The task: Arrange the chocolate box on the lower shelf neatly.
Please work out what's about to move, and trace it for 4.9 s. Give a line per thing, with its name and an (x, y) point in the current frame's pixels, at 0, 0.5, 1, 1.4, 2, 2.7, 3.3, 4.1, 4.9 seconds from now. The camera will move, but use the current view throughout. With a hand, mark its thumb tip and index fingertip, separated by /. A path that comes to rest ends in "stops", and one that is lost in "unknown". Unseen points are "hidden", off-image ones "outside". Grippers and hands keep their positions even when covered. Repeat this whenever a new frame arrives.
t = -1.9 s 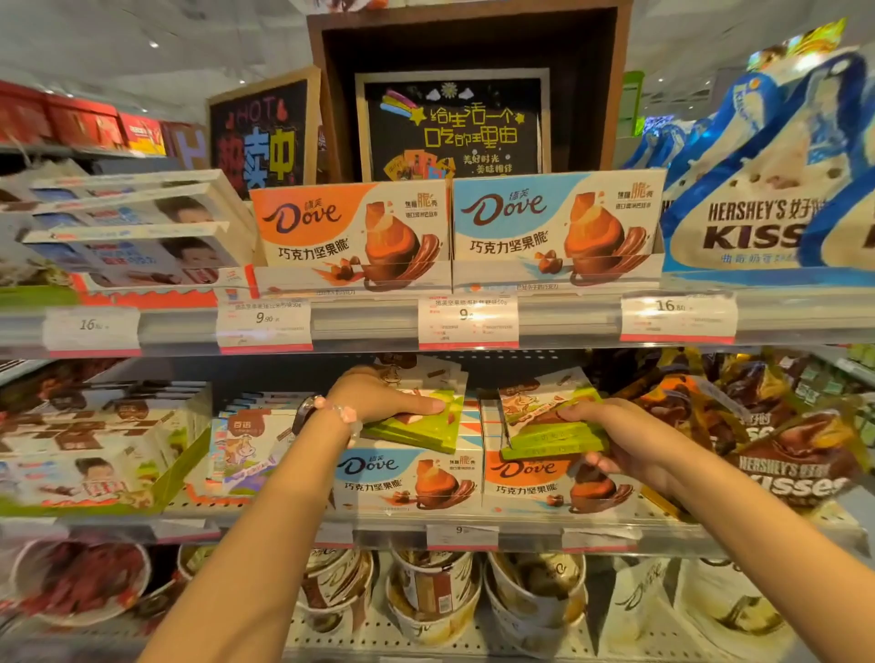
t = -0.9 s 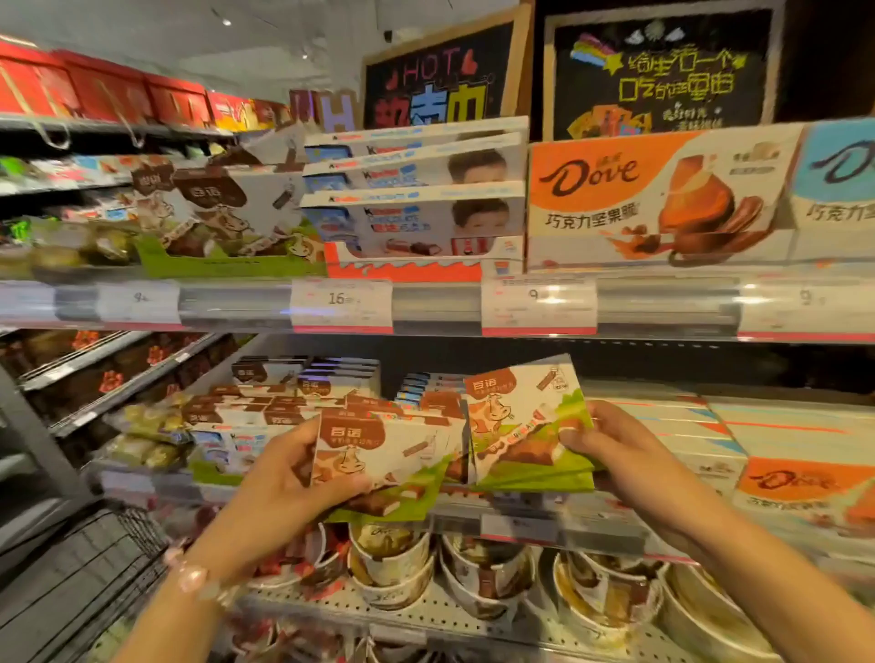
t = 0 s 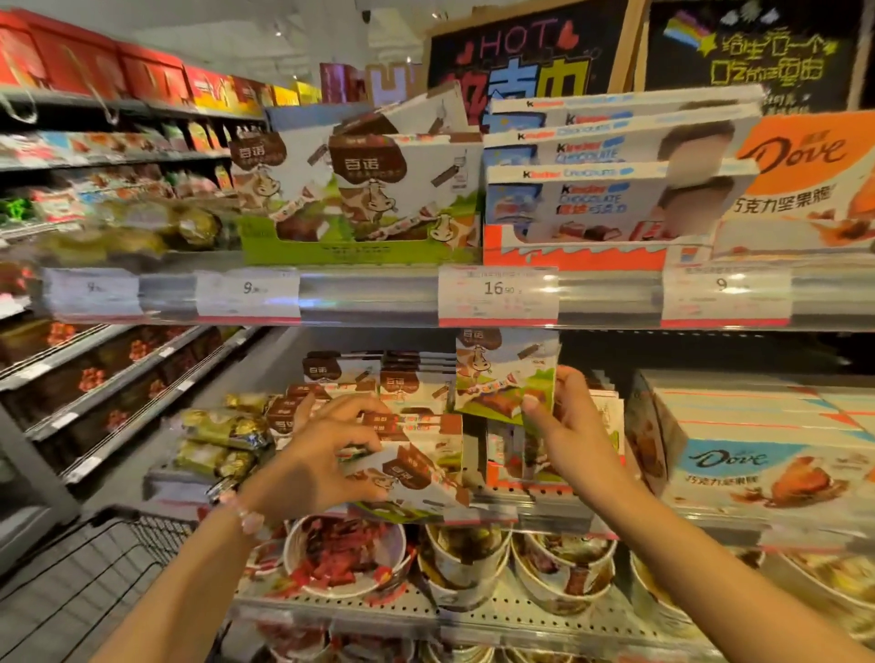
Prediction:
stack of green and white cow-print chocolate boxes: (407, 481) (404, 479) (393, 481) (394, 476) (393, 431) (383, 396) (314, 372) (327, 384) (330, 379)
stack of green and white cow-print chocolate boxes: (506, 375) (443, 363) (418, 383) (420, 384) (402, 365) (402, 365) (402, 365) (402, 365) (404, 380)
left hand: (392, 504)/(378, 478) (392, 500)/(376, 476) (383, 498)/(375, 476) (382, 493)/(374, 476) (381, 438)/(386, 411) (326, 464)/(319, 389) (314, 467)/(313, 403) (310, 467)/(305, 359) (336, 480)/(337, 393)
right hand: (524, 395)/(533, 366) (464, 378)/(470, 349) (429, 360)/(437, 340) (431, 379)/(428, 348) (432, 372)/(437, 330) (411, 407)/(410, 361) (333, 373)/(315, 335) (347, 369)/(329, 352) (431, 414)/(408, 420)

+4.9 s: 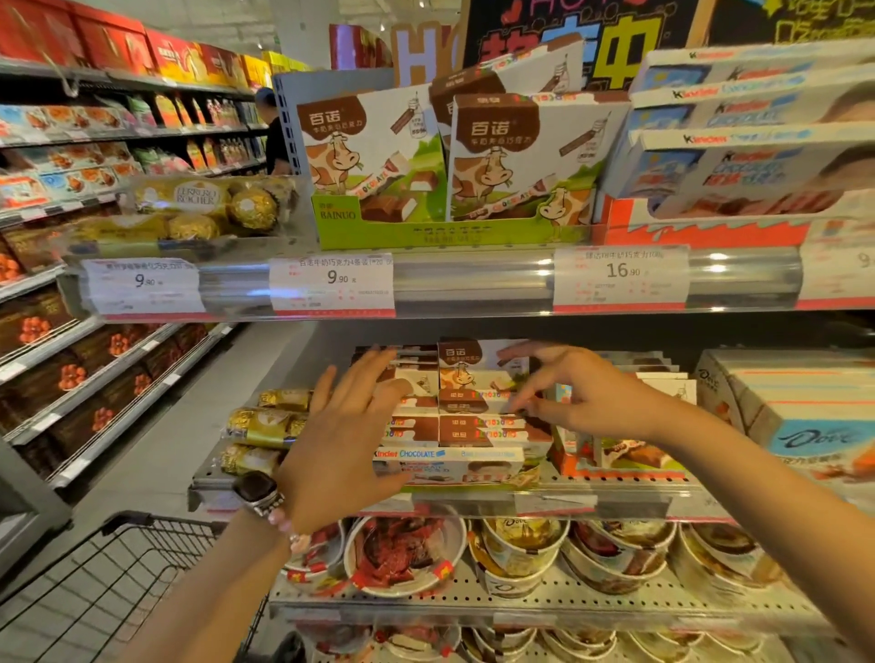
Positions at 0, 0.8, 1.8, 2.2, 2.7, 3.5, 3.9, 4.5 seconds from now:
Kinder chocolate box: hidden hidden (507, 370) (578, 387) (603, 402) (672, 416) (677, 464) (624, 485)
Kinder chocolate box: (446, 466) (446, 466) (446, 466) (446, 466) (453, 439) (636, 463) (645, 503) (603, 522)
left hand: (416, 481)/(411, 389) (440, 469)/(434, 422) (432, 455)/(394, 367) (441, 455)/(418, 425) (435, 438)/(426, 411) (613, 479)/(618, 453) (634, 511)/(622, 487) (591, 542)/(577, 498)
right hand: (517, 407)/(497, 414) (493, 410)/(477, 405) (583, 354)/(565, 341) (676, 386)/(656, 367) (698, 404)/(679, 391) (769, 405)/(738, 401) (720, 452)/(686, 451) (645, 414)/(636, 364)

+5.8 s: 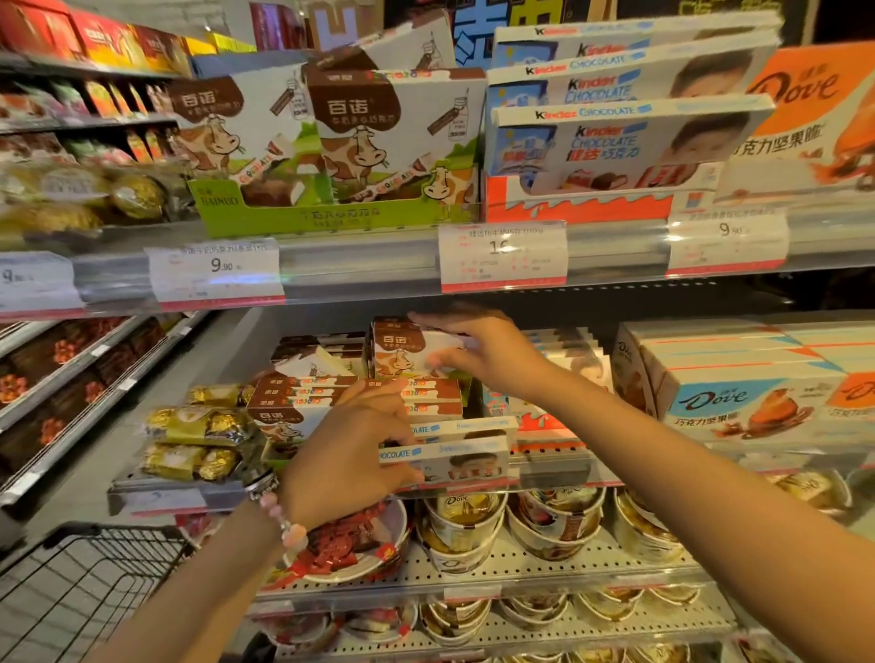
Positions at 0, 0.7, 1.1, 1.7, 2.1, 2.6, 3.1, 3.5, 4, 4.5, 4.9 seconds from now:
Kinder chocolate box: (454, 428) (456, 427) (455, 426) (536, 438) (619, 392) (645, 325) (601, 319) (582, 310) (543, 322) (533, 338) (533, 343)
Kinder chocolate box: (440, 461) (444, 462) (443, 462) (546, 475) (605, 442) (599, 414) (583, 410) (573, 400) (574, 402) (575, 394) (579, 393)
green and white cow-print chocolate box: (421, 350) (400, 363) (393, 371) (400, 364) stops
left hand: (424, 468)/(419, 453) (431, 473)/(431, 452) (428, 471)/(430, 447) (528, 481)/(528, 460) (586, 453)/(588, 435) (589, 428)/(576, 417) (591, 419)/(564, 405) (579, 411)/(564, 395) (580, 405)/(564, 385) (569, 398)/(558, 377) (571, 400)/(559, 375)
right hand: (424, 357)/(408, 309) (417, 353)/(388, 336) (411, 367)/(385, 343) (550, 434)/(517, 417) (632, 396)/(601, 378) (683, 310)/(648, 285) (652, 311)/(619, 293) (634, 301)/(614, 286) (573, 304)/(555, 305) (552, 351)/(530, 349) (558, 363)/(541, 362)

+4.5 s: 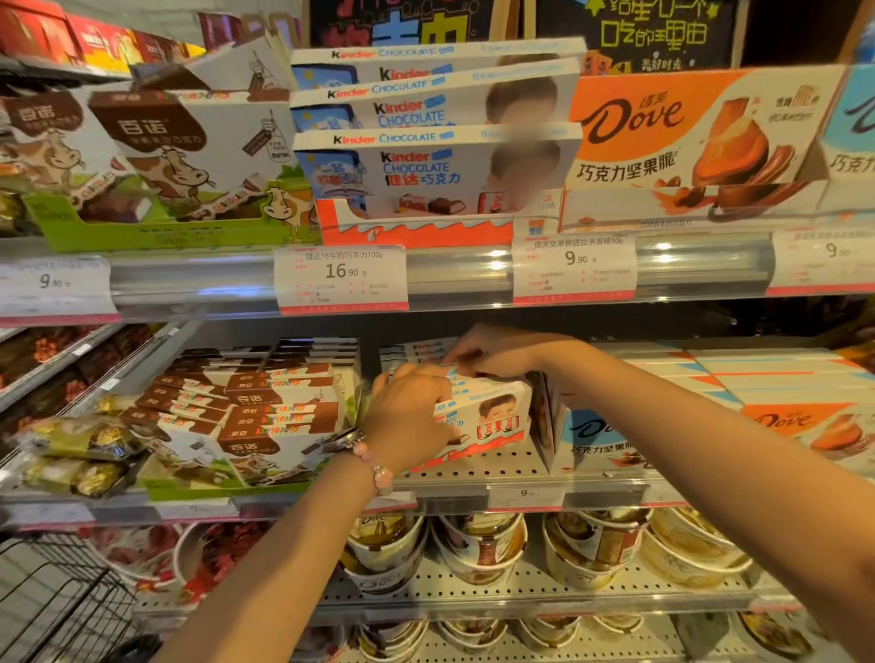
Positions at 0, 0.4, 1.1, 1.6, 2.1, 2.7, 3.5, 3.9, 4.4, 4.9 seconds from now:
Kinder chocolate box: (468, 417) (467, 418) (479, 401) (518, 353) (475, 362) (475, 399) (477, 391) stops
blue and white Dove box: (615, 437) (615, 437) (615, 437) (615, 437) (615, 437) (615, 437) (615, 437) (615, 437) (615, 437) (645, 430)
left hand: (462, 421)/(457, 398) (460, 423)/(455, 397) (472, 409)/(466, 392) (473, 405)/(420, 338) (448, 460)/(439, 412) (439, 455)/(437, 430) (489, 439)/(468, 360) (689, 422)/(665, 363) (697, 426)/(675, 368) (692, 417)/(678, 375)
right hand: (459, 370)/(442, 368) (462, 383)/(449, 382) (485, 390)/(465, 365) (578, 362)/(564, 335) (530, 364)/(514, 336) (490, 386)/(470, 379) (543, 370)/(525, 335) (770, 389)/(745, 361) (796, 430)/(768, 377) (797, 424)/(770, 375)

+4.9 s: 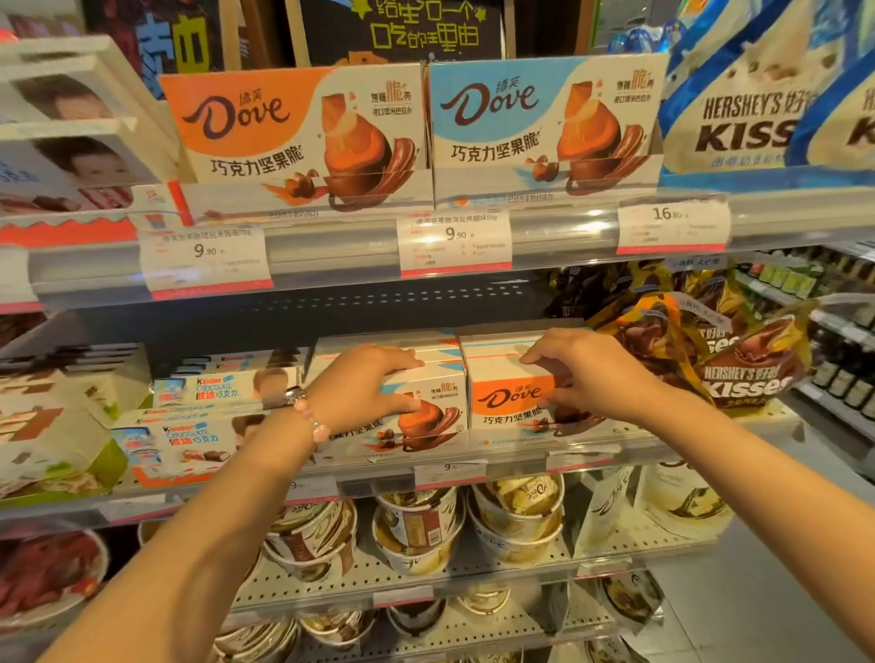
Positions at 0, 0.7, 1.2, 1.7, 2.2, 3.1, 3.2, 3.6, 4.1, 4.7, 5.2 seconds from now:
blue and white Dove box: (394, 414) (382, 378) (299, 419) (228, 435) (290, 440) (344, 454) (375, 444) (488, 397) (547, 372) (546, 400) (544, 405)
orange and white Dove box: (540, 403) (536, 385) (482, 375) (371, 394) (396, 406) (406, 409) stops
left hand: (427, 398)/(430, 360) (396, 370)/(409, 335) (308, 403)/(333, 349) (245, 423)/(276, 365) (286, 435)/(328, 371) (349, 441)/(372, 377) (373, 436)/(369, 378) (467, 391)/(434, 347) (434, 401)/(433, 358) stops
right hand: (535, 398)/(518, 354) (541, 389)/(523, 356) (498, 369)/(480, 316) (372, 384)/(365, 344) (378, 397)/(373, 359) (405, 361)/(381, 342) (422, 395)/(390, 354) (494, 376)/(466, 351) (567, 359)/(552, 340) (555, 379)/(530, 350) (535, 349)/(528, 338)

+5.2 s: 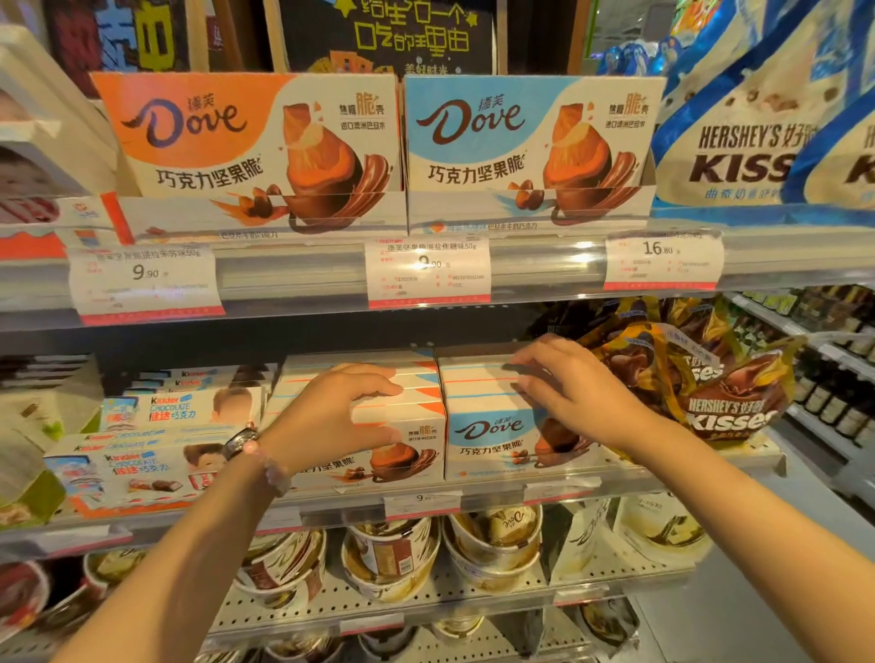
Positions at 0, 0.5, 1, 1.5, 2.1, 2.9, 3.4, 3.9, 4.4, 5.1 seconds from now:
blue and white Dove box: hidden (390, 360) (378, 364) (355, 368) (309, 386) (240, 462) (309, 454) (418, 467) (497, 465) (528, 360)
orange and white Dove box: hidden hidden (501, 372) (507, 343) (432, 359) (328, 385) (341, 382) (358, 384) stops
left hand: (405, 427)/(409, 383) (423, 427)/(397, 383) (390, 373)/(390, 352) (359, 357)/(358, 338) (290, 393)/(289, 351) (241, 450)/(258, 414) (309, 450)/(320, 412) (438, 426)/(443, 380) (463, 469)/(462, 443) (465, 418)/(455, 362)
right hand: (515, 379)/(509, 364) (505, 366)/(502, 373) (512, 379)/(520, 382) (531, 335)/(525, 309) (449, 348)/(434, 306) (348, 382)/(327, 362) (376, 385)/(353, 379) (452, 441)/(420, 367) (561, 446)/(524, 386) (584, 371)/(574, 335)

